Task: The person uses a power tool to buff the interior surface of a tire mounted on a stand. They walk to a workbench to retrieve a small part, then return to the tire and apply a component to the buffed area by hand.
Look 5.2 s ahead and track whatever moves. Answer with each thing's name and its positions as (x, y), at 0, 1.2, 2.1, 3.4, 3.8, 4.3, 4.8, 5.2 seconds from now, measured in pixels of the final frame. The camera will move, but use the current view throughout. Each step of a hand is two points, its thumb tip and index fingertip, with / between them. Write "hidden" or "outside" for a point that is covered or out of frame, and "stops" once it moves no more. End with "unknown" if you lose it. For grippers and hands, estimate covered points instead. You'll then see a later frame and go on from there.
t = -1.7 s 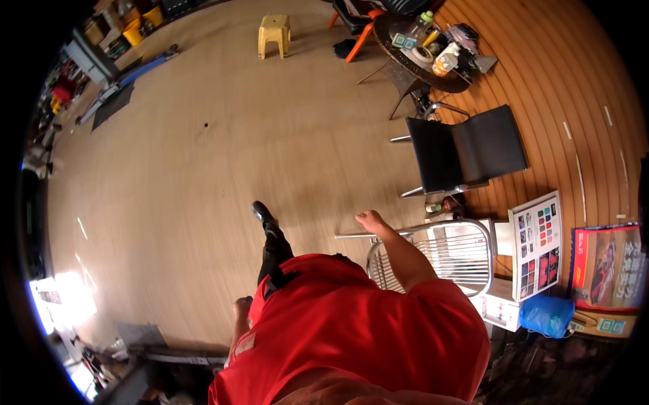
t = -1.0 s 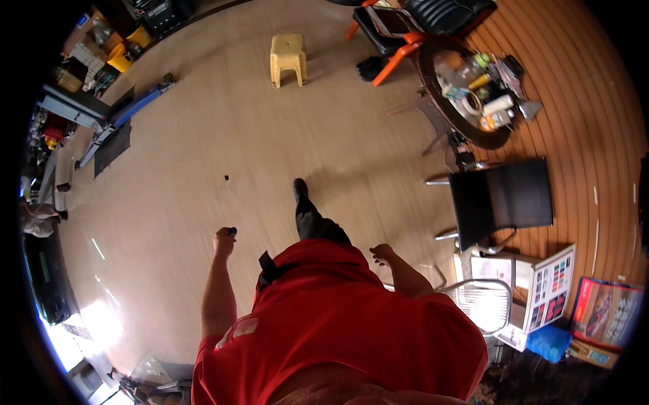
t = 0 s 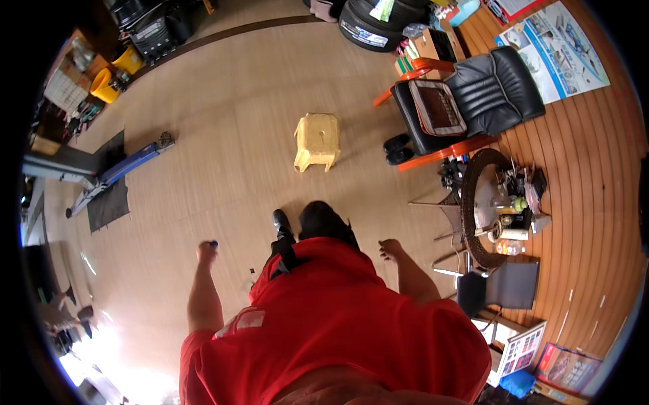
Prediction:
small round tire repair patch: (213, 244) (249, 84) (240, 89) outside outside outside outside outside
left hand: (216, 244)/(216, 243) (250, 85)/(249, 85) (241, 87)/(241, 89) outside outside outside outside outside
right hand: (376, 244)/(378, 249) (375, 111)/(377, 120) (353, 54)/(356, 61) outside outside outside outside outside

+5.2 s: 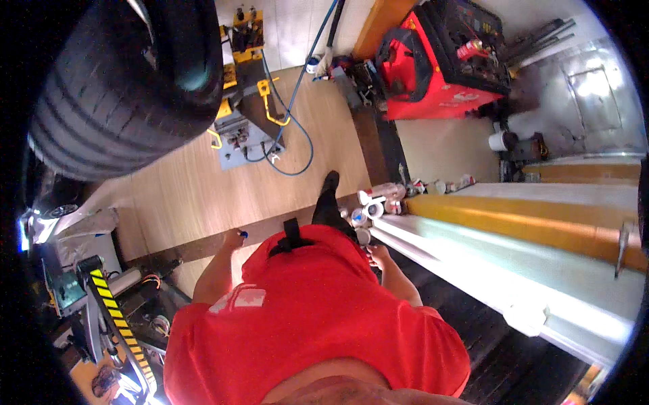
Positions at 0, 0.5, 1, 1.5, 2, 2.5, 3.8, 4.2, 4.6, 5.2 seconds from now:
small round tire repair patch: (242, 235) (275, 146) (295, 49) (268, 56) (266, 65) (266, 70) (267, 75) (270, 74) (274, 74) (270, 71)
left hand: (240, 240)/(238, 237) (277, 147)/(275, 148) (293, 50)/(291, 51) (269, 56)/(261, 56) (269, 63)/(261, 68) (272, 68)/(262, 75) (271, 78)/(257, 84) (271, 75)/(255, 79) (277, 76)/(259, 77) (273, 71)/(254, 79)
right hand: (364, 247)/(364, 251) (367, 119)/(364, 123) (305, 51)/(300, 57) (265, 51)/(270, 55) (265, 59)/(268, 62) (271, 64)/(265, 67) (267, 68)/(264, 72) (271, 68)/(271, 74) (274, 69)/(274, 73) (255, 67)/(258, 71)

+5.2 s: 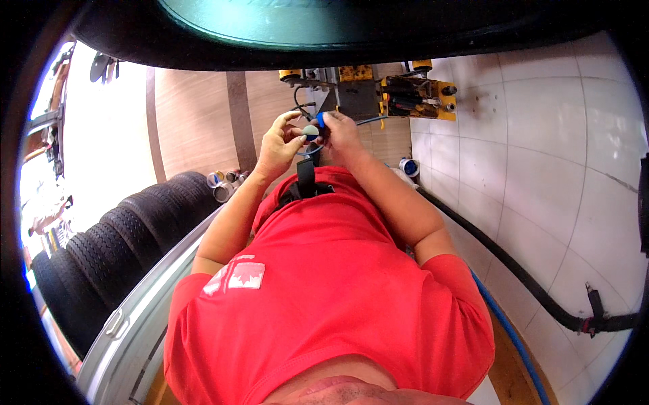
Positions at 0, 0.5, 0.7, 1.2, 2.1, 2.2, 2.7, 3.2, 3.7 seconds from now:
small round tire repair patch: (310, 133) (300, 117) (304, 125) (305, 130) (301, 132) (301, 133) (301, 133) (298, 124) (311, 165)
blue patch backing film: (320, 120) (304, 122) (309, 124) hidden hidden hidden (306, 137) (322, 126) hidden
left hand: (303, 137)/(299, 114) (295, 124)/(285, 106) (298, 125)/(293, 109) (296, 128)/(301, 126) (296, 131)/(300, 131) (296, 131)/(300, 132) (295, 132)/(300, 131) (293, 127)/(294, 123) (312, 167)/(312, 168)
right hand: (326, 114)/(319, 118) (315, 125)/(310, 123) (313, 128)/(311, 124) (314, 129)/(312, 124) (310, 134)/(305, 134) (310, 134)/(305, 134) (311, 132)/(307, 135) (330, 128)/(328, 134) (409, 183)/(406, 184)

